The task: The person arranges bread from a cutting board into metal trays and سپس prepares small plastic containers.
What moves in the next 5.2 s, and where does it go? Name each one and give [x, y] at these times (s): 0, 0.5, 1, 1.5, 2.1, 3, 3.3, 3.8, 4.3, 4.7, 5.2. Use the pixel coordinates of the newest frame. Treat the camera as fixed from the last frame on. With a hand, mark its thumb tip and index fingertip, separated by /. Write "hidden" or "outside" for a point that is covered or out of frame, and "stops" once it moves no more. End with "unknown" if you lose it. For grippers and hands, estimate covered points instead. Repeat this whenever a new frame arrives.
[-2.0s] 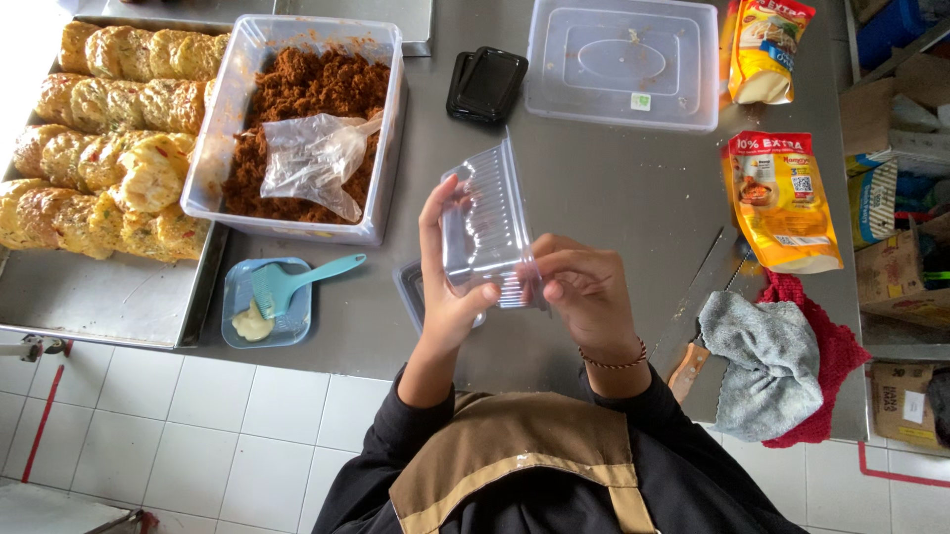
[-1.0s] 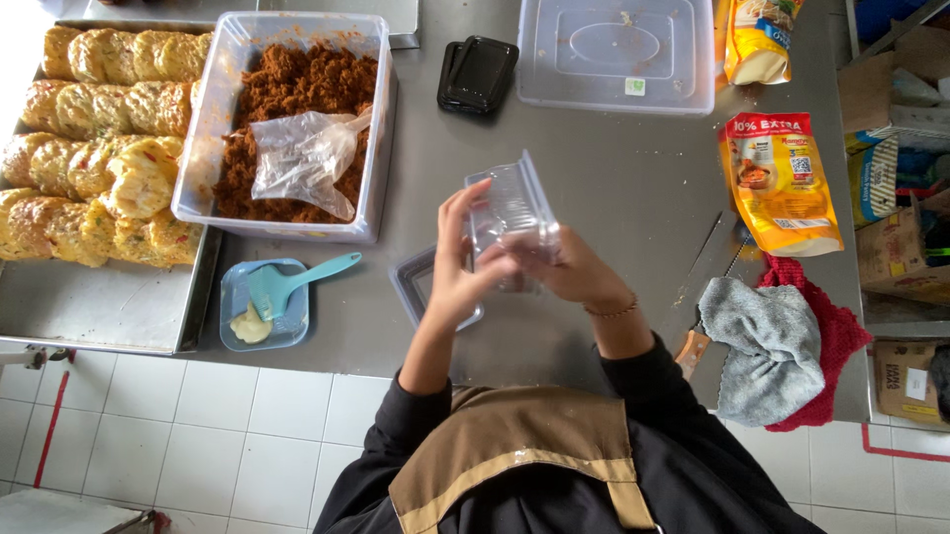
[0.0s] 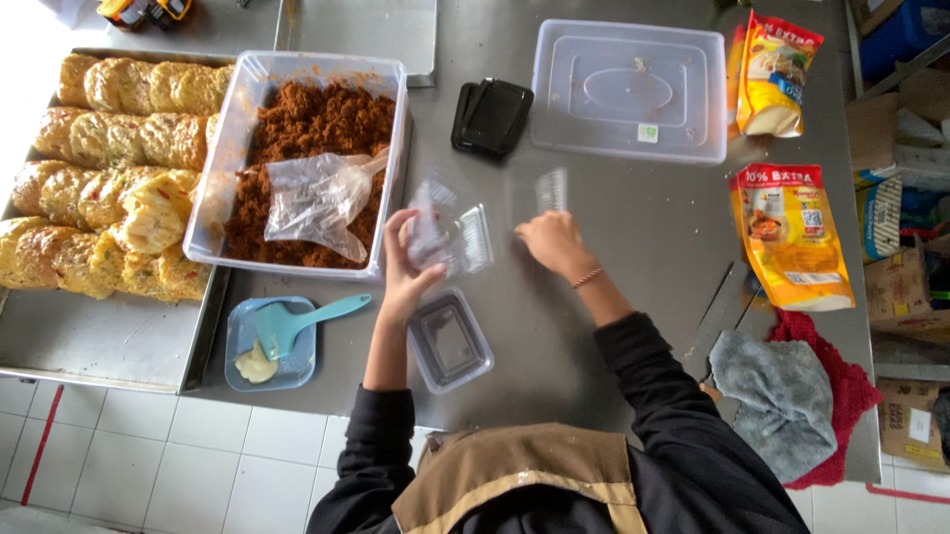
clear plastic container: [448, 234] [433, 194] [434, 168] stops
clear plastic container: [537, 200] [522, 189] [498, 177] stops
stack of clear plastic containers: [448, 340] [448, 340] [448, 340] [450, 337] [435, 304] [455, 306] [460, 318] [430, 314] [451, 301] [473, 297] [474, 298]
clear plastic container: hidden hidden hidden hidden hidden hidden hidden [583, 182] [555, 178] stops
left hand: [445, 269]/[413, 211] [424, 227]/[451, 180] [426, 212]/[417, 203] [401, 279]/[401, 265] [434, 328]/[399, 274] [454, 323]/[421, 275] [466, 347]/[429, 302] [415, 341]/[388, 309] [445, 325]/[420, 293] [457, 317]/[442, 283] [459, 321]/[443, 283]
right hand: [523, 230]/[520, 229] [515, 228]/[509, 225] [498, 227]/[481, 220] [431, 309]/[421, 272] [472, 306]/[480, 261] [502, 313]/[482, 301] [491, 342]/[478, 339] [567, 216]/[555, 211] [497, 326]/[476, 296] [503, 324]/[483, 310] [507, 329]/[483, 315]

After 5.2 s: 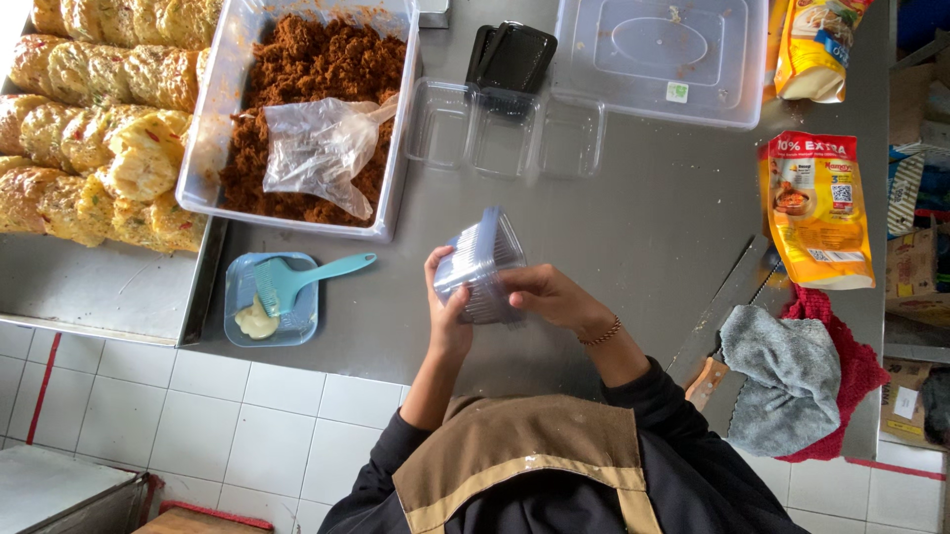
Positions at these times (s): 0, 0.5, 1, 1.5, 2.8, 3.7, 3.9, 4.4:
stack of clear plastic containers: [479, 267] [473, 270] [485, 269] [495, 286] [487, 260] stops
clear plastic container: hidden hidden hidden [559, 229] [578, 207] [635, 146] [647, 141] [655, 137]
clear plastic container: hidden hidden hidden hidden [519, 244] [445, 172] [452, 166] [459, 174]
clear plastic container: hidden hidden hidden hidden [587, 366] [620, 345] stops
left hand: [463, 291]/[447, 249] [461, 289]/[441, 251] [470, 296]/[446, 257] [476, 284]/[468, 256] [492, 358]/[543, 309] [447, 199]/[443, 173] [454, 207]/[445, 181] [469, 224]/[475, 220]
right hand: [513, 300]/[488, 284] [511, 294]/[491, 281] [511, 281]/[498, 276] [535, 261]/[532, 256] [588, 249]/[588, 242] [626, 174]/[612, 160] [605, 183]/[606, 153] [575, 227]/[624, 163]

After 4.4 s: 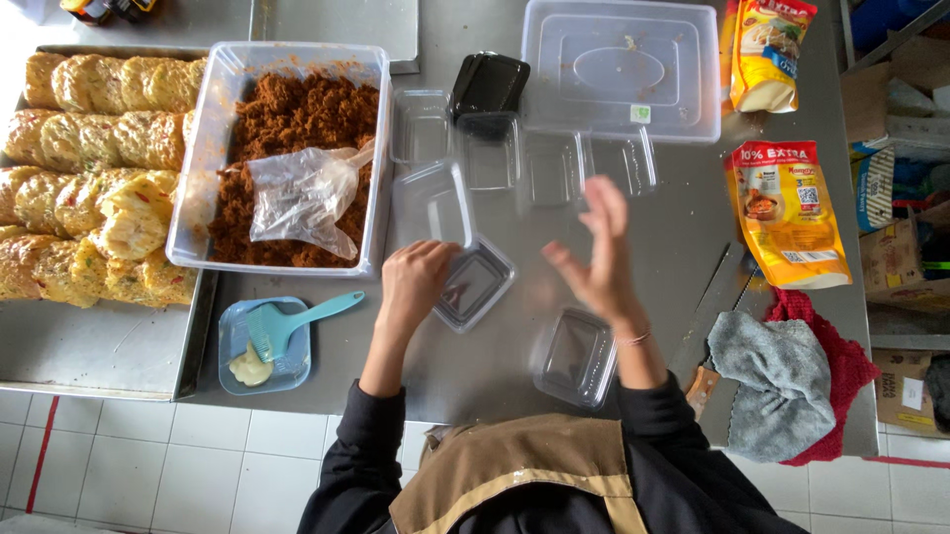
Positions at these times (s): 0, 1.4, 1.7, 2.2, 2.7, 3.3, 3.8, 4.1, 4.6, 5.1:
stack of clear plastic containers: [472, 285] [526, 290] [537, 285] [479, 330] [512, 335] stops
clear plastic container: [435, 208] [417, 194] stops
clear plastic container: hidden [477, 282] [460, 279] [422, 273] [497, 290] [492, 309] [475, 294] [513, 279] [585, 279] [654, 148]
clear plastic container: hidden [482, 282] [464, 279] [427, 273] [505, 290] [503, 306] [501, 291] [523, 277] [599, 271] [790, 340]
left hand: [451, 254]/[456, 250] [502, 331]/[489, 327] [456, 306]/[469, 300] [412, 295]/[408, 294] [476, 306]/[490, 297] [473, 321]/[503, 308] [498, 316]/[501, 312] [515, 307]/[519, 307] [593, 314]/[592, 318] [714, 148]/[703, 155]
right hand: [548, 249]/[587, 187] [528, 338]/[553, 241] [545, 291]/[553, 241] [493, 321]/[478, 286] [513, 310]/[527, 242] [523, 314]/[522, 249] [495, 334]/[533, 244] [531, 310]/[559, 263] [638, 285]/[635, 275] [834, 360]/[829, 358]

